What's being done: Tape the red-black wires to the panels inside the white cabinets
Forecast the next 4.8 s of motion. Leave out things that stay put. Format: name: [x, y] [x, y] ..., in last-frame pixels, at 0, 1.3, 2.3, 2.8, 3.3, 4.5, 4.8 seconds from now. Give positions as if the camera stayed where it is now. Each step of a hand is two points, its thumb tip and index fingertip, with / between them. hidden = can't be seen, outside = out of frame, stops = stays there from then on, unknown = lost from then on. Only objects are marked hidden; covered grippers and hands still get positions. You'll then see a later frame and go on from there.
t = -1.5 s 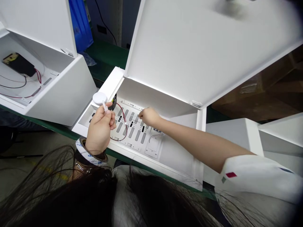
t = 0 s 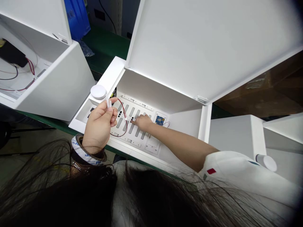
white tape strip: [110, 104] [112, 103] [129, 115] [132, 116] [144, 113] [143, 124] [141, 123]
white tape strip: [108, 102] [109, 103] [124, 109] [122, 105] [113, 99] [116, 99] [116, 99]
left hand: [115, 109]/[118, 99] [115, 108]/[120, 99] [129, 112]/[130, 113] [126, 111]/[127, 112] [117, 107]/[120, 108] stops
right hand: [137, 123]/[133, 122] [139, 123]/[136, 123] [132, 111]/[130, 109] [138, 112]/[134, 114] [148, 113]/[145, 113] [148, 126]/[143, 125] [144, 125]/[141, 124]

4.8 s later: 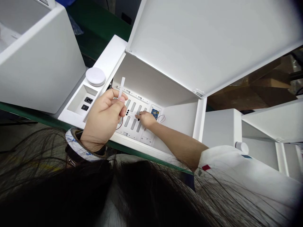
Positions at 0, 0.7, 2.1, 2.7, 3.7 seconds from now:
white tape strip: [136, 115] [145, 121] hidden hidden hidden
white tape strip: [122, 87] [122, 88] [143, 102] [141, 113] [135, 117]
left hand: [124, 99]/[126, 100] [126, 100]/[128, 101] [142, 108]/[135, 111] [138, 109]/[132, 97] [132, 101]/[127, 93]
right hand: [139, 118]/[136, 117] [148, 122]/[149, 121] [148, 102]/[140, 97] [144, 114]/[143, 110] [140, 120]/[139, 120]

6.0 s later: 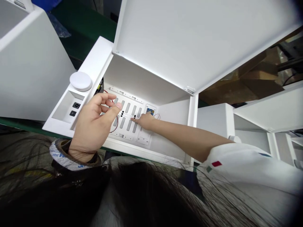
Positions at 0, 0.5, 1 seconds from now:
right hand: [142, 123]/[133, 119] [146, 109]/[144, 108] [144, 109]/[145, 108]

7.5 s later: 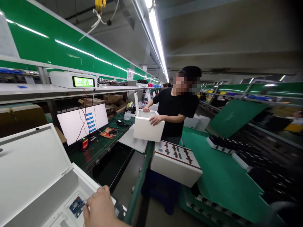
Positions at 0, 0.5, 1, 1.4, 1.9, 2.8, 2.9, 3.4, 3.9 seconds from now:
right hand: [86, 209]/[88, 211] [101, 184]/[103, 188] [116, 160]/[118, 164] [125, 150]/[125, 151] [120, 157]/[119, 158] [131, 157]/[122, 154] [132, 157]/[122, 154] [133, 153]/[124, 151] unknown

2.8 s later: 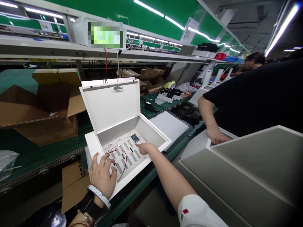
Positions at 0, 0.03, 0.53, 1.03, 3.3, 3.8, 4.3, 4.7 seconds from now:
left hand: [112, 166]/[114, 162] [113, 166]/[115, 162] [118, 162]/[121, 159] [118, 162]/[121, 158] [122, 169]/[126, 159] outside outside outside

